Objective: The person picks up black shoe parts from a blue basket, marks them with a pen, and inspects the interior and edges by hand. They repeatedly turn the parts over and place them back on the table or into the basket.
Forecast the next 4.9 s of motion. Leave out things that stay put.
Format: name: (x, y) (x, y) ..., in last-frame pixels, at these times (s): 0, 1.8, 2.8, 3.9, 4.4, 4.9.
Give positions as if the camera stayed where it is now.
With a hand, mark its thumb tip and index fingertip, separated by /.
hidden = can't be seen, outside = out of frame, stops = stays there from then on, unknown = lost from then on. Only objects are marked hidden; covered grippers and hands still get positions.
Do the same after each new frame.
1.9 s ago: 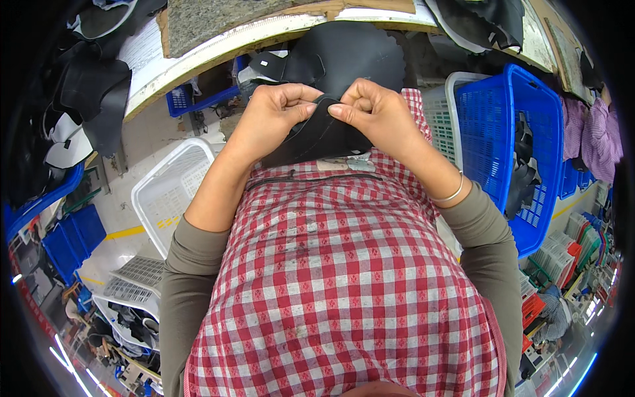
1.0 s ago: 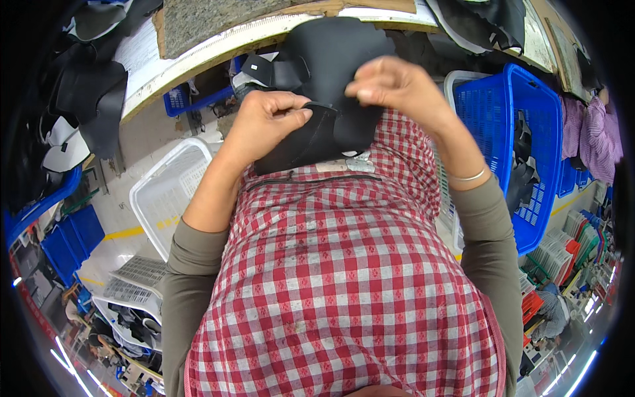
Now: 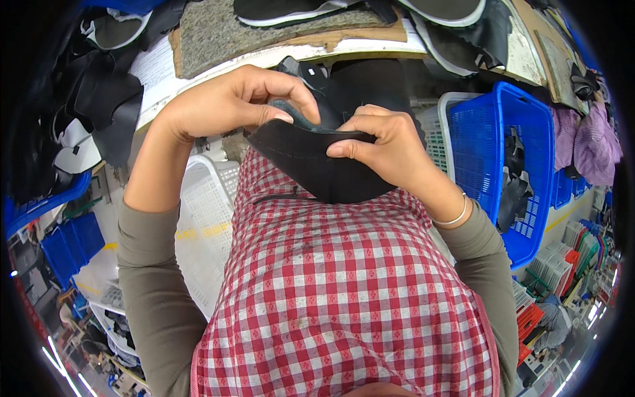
black leather shoe upper: (327, 139) (323, 131) (313, 129) (256, 156) (333, 107) (329, 115)
left hand: (293, 118)/(312, 113) (285, 124)/(304, 108) (296, 122)/(294, 118) (184, 69)/(204, 57) (300, 125)/(299, 89) (295, 98)/(283, 96)
right hand: (331, 151)/(340, 135) (330, 144)/(339, 133) (312, 130)/(333, 120) (353, 105)/(344, 94) (377, 101)/(368, 80) (376, 123)/(369, 100)

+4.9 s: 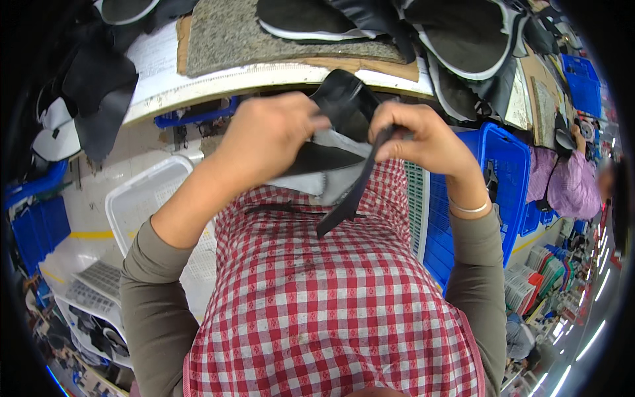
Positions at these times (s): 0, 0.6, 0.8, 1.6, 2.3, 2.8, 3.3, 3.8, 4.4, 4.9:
black leather shoe upper: (335, 147) (352, 138) (328, 128) (327, 156) (343, 132) (328, 139) (324, 145) (324, 148) (325, 157) (323, 157)
left hand: (303, 124)/(291, 118) (332, 146)/(365, 108) (324, 139)/(329, 133) (301, 213)/(320, 200) (317, 115)/(324, 98) (306, 141)/(346, 107) (300, 160)/(308, 143) (309, 139)/(310, 130) (321, 141)/(328, 132) (318, 139)/(327, 134)
right hand: (379, 162)/(377, 140) (389, 168)/(388, 132) (391, 182)/(398, 161) (373, 195)/(375, 182) (355, 149)/(347, 144) (326, 172)/(327, 168) (337, 150)/(329, 136) (343, 157)/(342, 144) (352, 153)/(360, 137) (347, 146)/(358, 131)

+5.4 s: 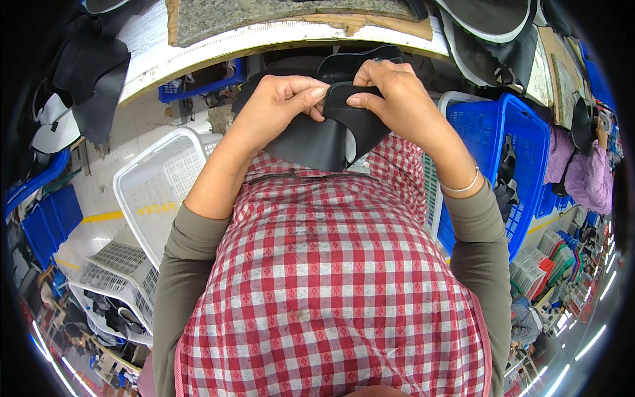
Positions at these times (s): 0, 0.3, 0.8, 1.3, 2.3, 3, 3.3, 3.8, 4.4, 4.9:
black leather shoe upper: (327, 117) (330, 114) (336, 112) (338, 114) (346, 114) (338, 112) (325, 122) (260, 118) hidden hidden
left hand: (328, 101)/(334, 97) (320, 110)/(318, 107) (339, 119)/(345, 105) (336, 125)/(349, 99) (358, 104)/(354, 99) (347, 86)/(352, 94) (356, 106)/(359, 99) (271, 107)/(264, 90) unknown
right hand: (351, 101)/(361, 85) (367, 106)/(380, 80) (363, 115)/(376, 90) (379, 105)/(385, 97) (362, 116)/(372, 98) (345, 114)/(363, 101) (358, 110)/(365, 97) (393, 87)/(393, 76) (443, 13)/outside outside

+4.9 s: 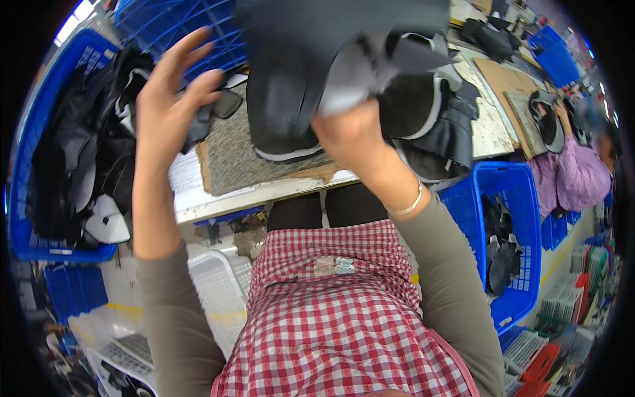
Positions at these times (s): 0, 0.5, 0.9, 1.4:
black leather shoe upper: (332, 55) (321, 142) (279, 138) (276, 139)
left hand: (212, 87)/(203, 54) (285, 199)/(280, 180) (261, 194)/(260, 177) (235, 194)/(234, 182)
right hand: (318, 108)/(319, 99) (321, 185)/(313, 167) (312, 185)/(312, 167) (377, 99)/(369, 107)

